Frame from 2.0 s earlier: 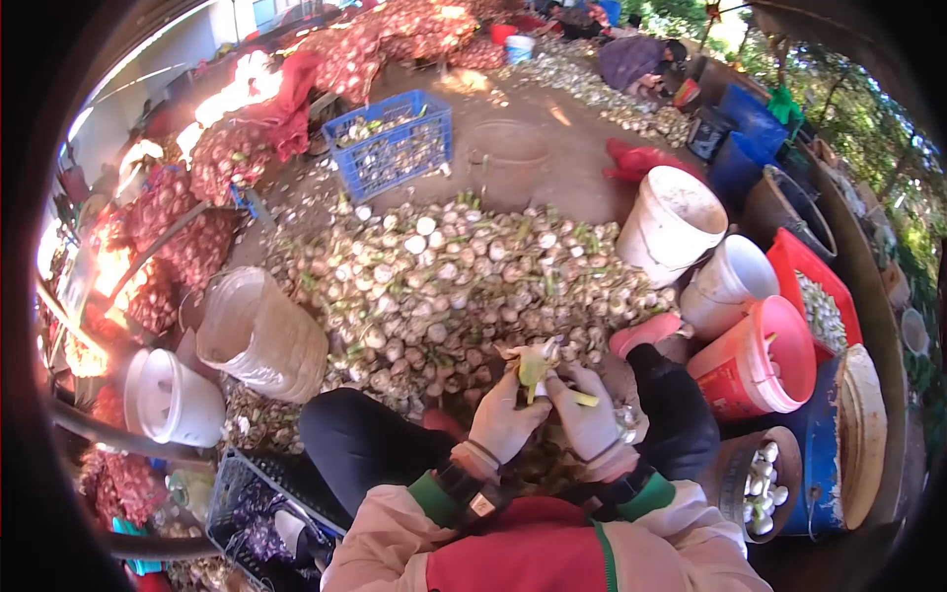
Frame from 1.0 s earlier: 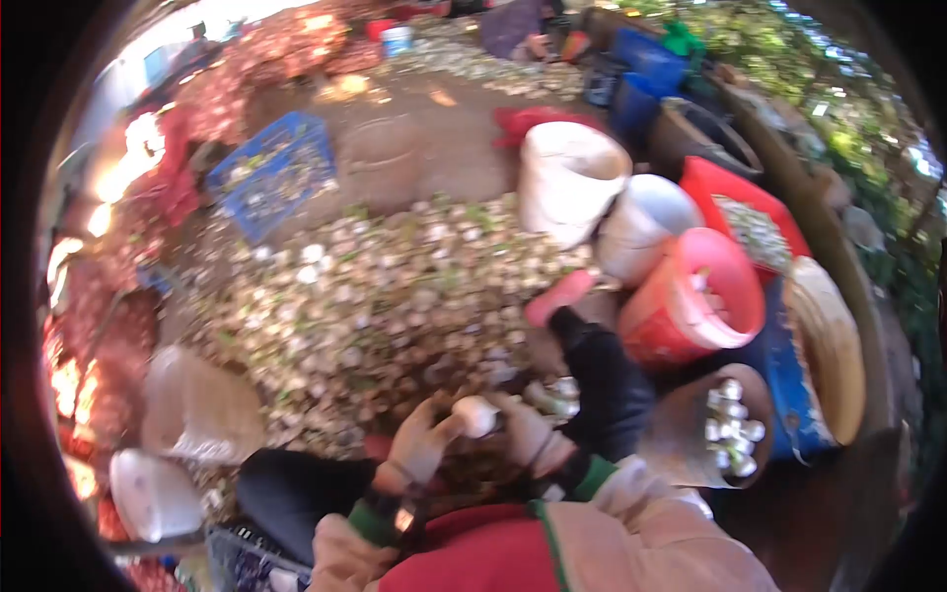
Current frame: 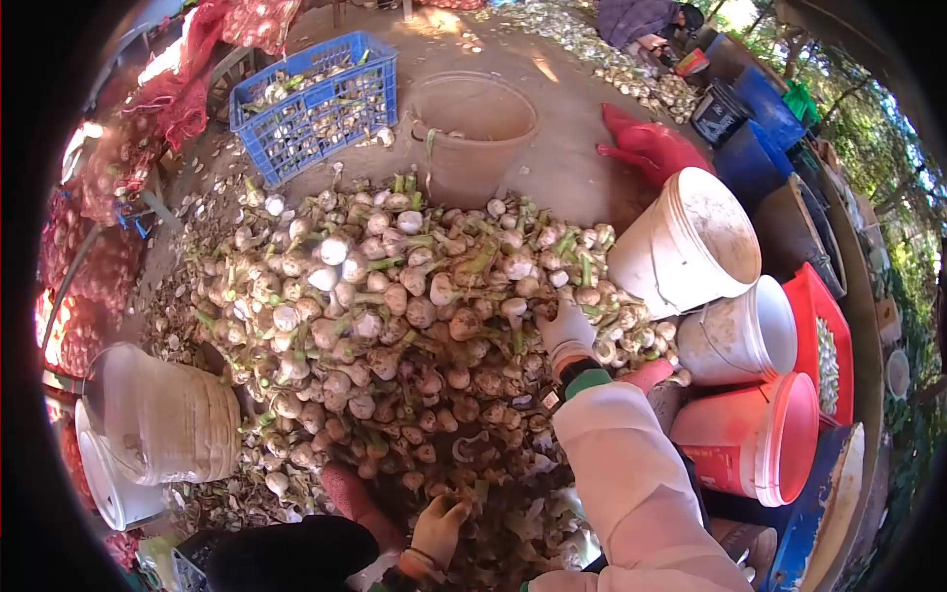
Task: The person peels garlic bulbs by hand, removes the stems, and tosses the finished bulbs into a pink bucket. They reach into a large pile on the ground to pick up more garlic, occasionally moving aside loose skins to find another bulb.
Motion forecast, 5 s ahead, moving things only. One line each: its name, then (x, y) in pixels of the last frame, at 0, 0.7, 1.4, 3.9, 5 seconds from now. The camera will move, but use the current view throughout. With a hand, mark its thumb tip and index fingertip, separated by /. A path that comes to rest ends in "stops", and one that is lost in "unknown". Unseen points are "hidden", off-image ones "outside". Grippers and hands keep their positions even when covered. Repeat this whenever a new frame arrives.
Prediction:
garlic bulb: hidden (555, 338) (470, 580) outside (810, 443)
left hand: (464, 505)/(470, 501) (460, 509)/(467, 501) (451, 557)/(464, 551) outside/(402, 581) (502, 574)/(502, 556)
right hand: (546, 314)/(567, 304) (547, 340)/(578, 326) (493, 584)/(502, 580) (561, 578)/(537, 567) (796, 438)/(816, 432)

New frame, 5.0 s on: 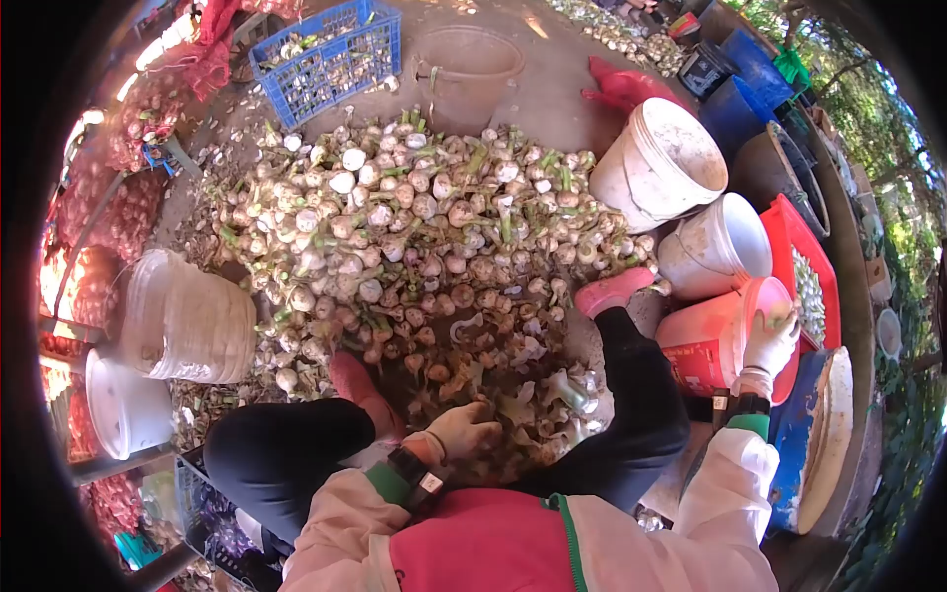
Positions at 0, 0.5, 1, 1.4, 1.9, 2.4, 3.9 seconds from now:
garlic bulb: hidden (505, 262) (457, 395) (464, 415) (528, 411) (524, 408) (509, 415)
left hand: (493, 437)/(494, 421) (472, 379)/(470, 380) (445, 373)/(460, 357) (436, 391)/(459, 373) (498, 425)/(509, 423) (384, 400)/(397, 390) (512, 446)/(491, 397)
right hand: (763, 308)/(784, 304) (502, 276)/(519, 257) (486, 392)/(498, 392) (492, 468)/(509, 432) (547, 416)/(535, 404) (514, 411)/(521, 377) (535, 428)/(530, 410)

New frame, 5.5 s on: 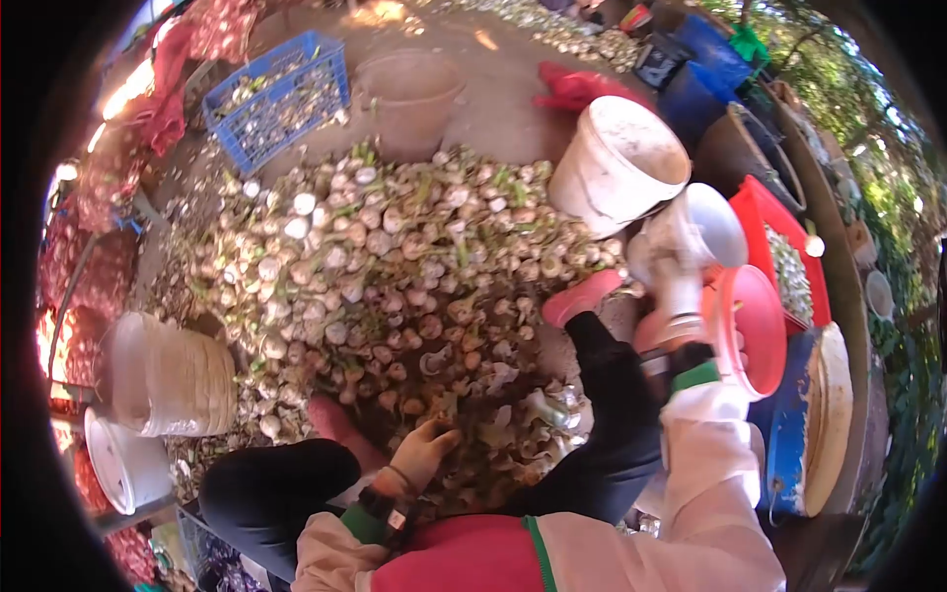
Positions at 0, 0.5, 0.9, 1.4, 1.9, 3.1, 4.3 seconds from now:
garlic bulb: hidden (431, 324) (403, 444) (482, 455) (465, 447) (469, 452) (541, 354)
left hand: (454, 433)/(457, 432) (399, 393)/(410, 387) (370, 408)/(396, 404) (435, 433)/(459, 415) (454, 473)/(470, 461) (454, 505)/(454, 486) (464, 481)/(473, 467)
right hand: (656, 270)/(655, 268) (439, 342)/(441, 322) (416, 438)/(441, 448) (468, 492)/(487, 444) (478, 421)/(466, 418) (459, 425)/(443, 428) (532, 369)/(536, 359)

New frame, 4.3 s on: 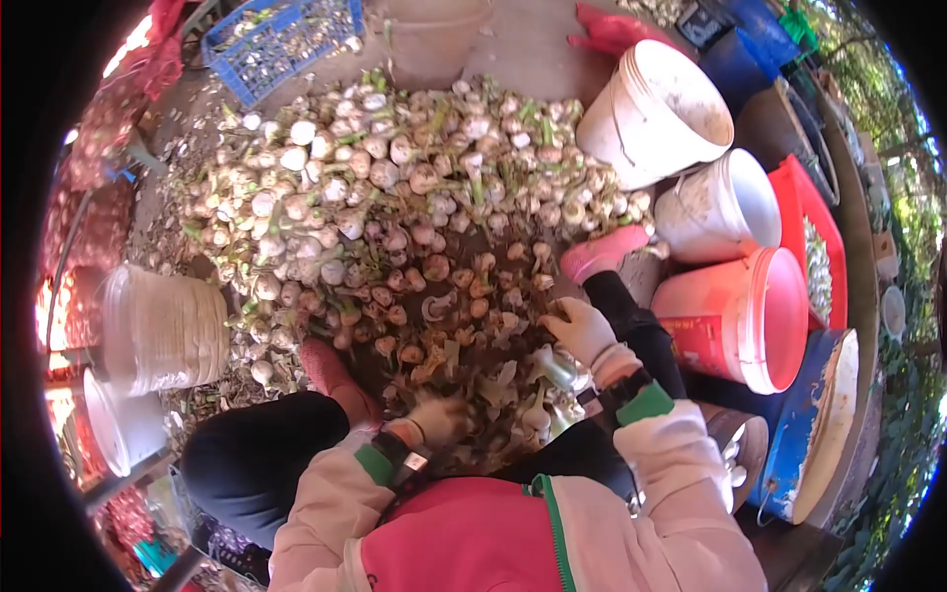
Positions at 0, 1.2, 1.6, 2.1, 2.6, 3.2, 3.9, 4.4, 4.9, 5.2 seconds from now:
garlic bulb: (556, 312) (832, 261) hidden hidden hidden hidden hidden hidden hidden hidden
garlic bulb: hidden hidden (423, 270) (370, 346) (362, 403) (485, 443) (414, 484) (467, 465) (613, 390) (776, 341)
left hand: (460, 441)/(471, 425) (460, 452)/(471, 442) (446, 456)/(462, 449) (368, 338)/(374, 322) (352, 379)/(372, 378) (482, 469)/(498, 451) (422, 485)/(406, 462) (375, 430)/(371, 408) (464, 444)/(469, 428) (467, 442)/(474, 435)
right hand: (546, 328)/(550, 316) (800, 273)/(795, 269) (433, 290)/(434, 271) (378, 357)/(379, 342) (433, 484)/(455, 477) (499, 417)/(507, 374) (445, 456)/(436, 426) (504, 460)/(490, 438) (641, 392)/(643, 387) (604, 312)/(615, 294)

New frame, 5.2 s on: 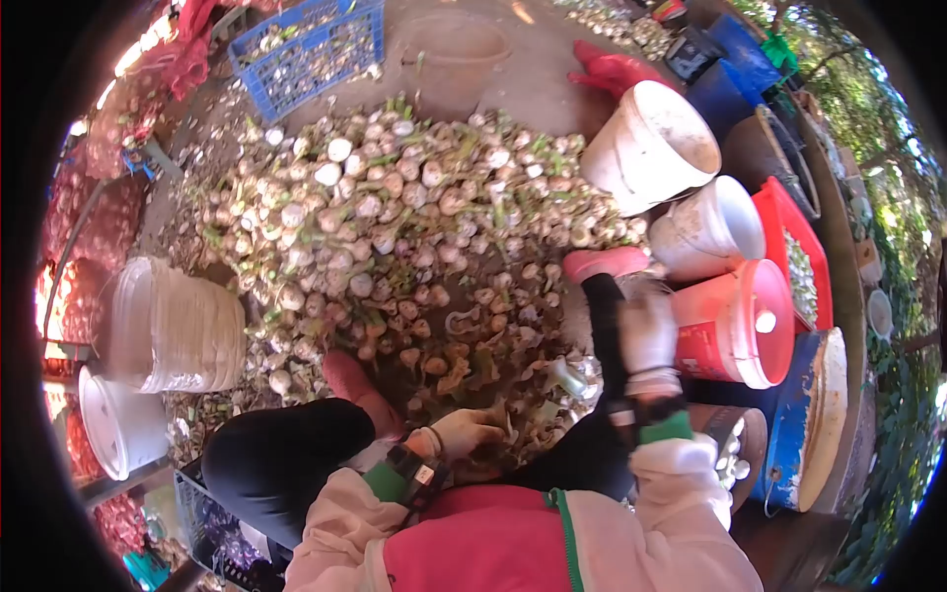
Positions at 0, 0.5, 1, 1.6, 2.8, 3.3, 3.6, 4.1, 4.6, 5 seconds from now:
garlic bulb: hidden (487, 317) (428, 403) (543, 448) (504, 429) (519, 410) (695, 413) hidden hidden hidden
garlic bulb: hidden hidden hidden hidden hidden hidden hidden (452, 356) (433, 390) (424, 395)
left hand: (504, 435)/(507, 431) (438, 391)/(436, 388) (411, 383)/(432, 385) (540, 434)/(548, 420) (485, 441)/(484, 411) (445, 400)/(448, 388) (502, 454)/(502, 447) (464, 422)/(457, 426) (421, 380)/(436, 370) (401, 388)/(399, 368)
right hand: (624, 310)/(632, 295) (486, 343)/(487, 321) (509, 429)/(517, 415) (542, 470)/(566, 435) (510, 415)/(500, 381) (523, 419)/(512, 397) (687, 428)/(684, 424) (449, 363)/(460, 341) (457, 391)/(466, 381) (481, 446)/(501, 456)

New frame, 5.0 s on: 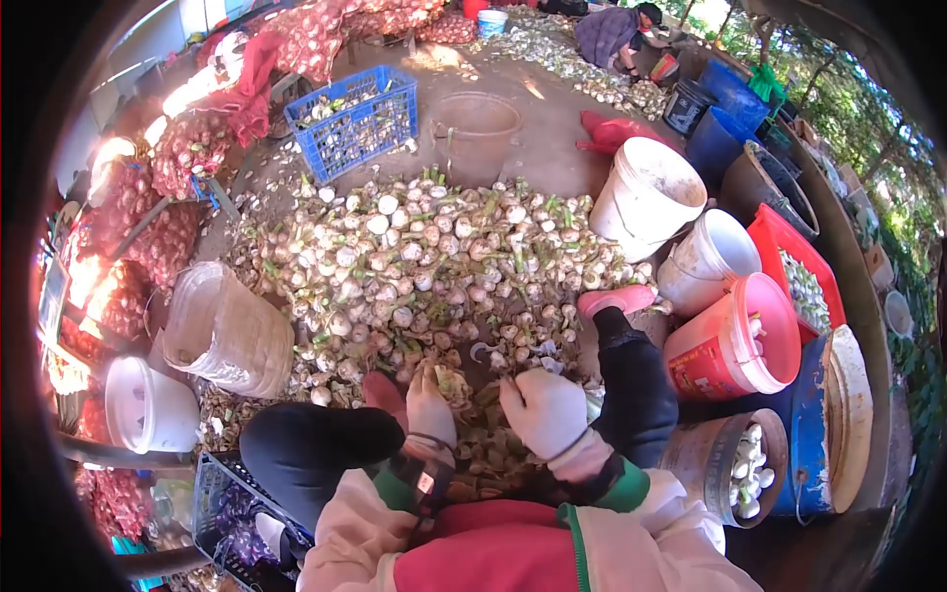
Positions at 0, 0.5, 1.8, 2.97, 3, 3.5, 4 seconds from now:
garlic bulb: (453, 388) (507, 400) (518, 376) (783, 441) (783, 441) hidden hidden
garlic bulb: hidden hidden hidden hidden hidden (484, 284) (468, 363)
left hand: (434, 380)/(433, 364) (493, 387)/(503, 375) (389, 348)/(395, 332) (527, 400)/(526, 401) (527, 401)/(526, 402) (482, 377)/(483, 390) (448, 349)/(466, 351)
right hand: (495, 392)/(512, 406) (511, 423)/(527, 372) (530, 347)/(502, 370) (784, 434)/(786, 432) (762, 421)/(764, 417) (474, 292)/(492, 289) (479, 355)/(486, 353)

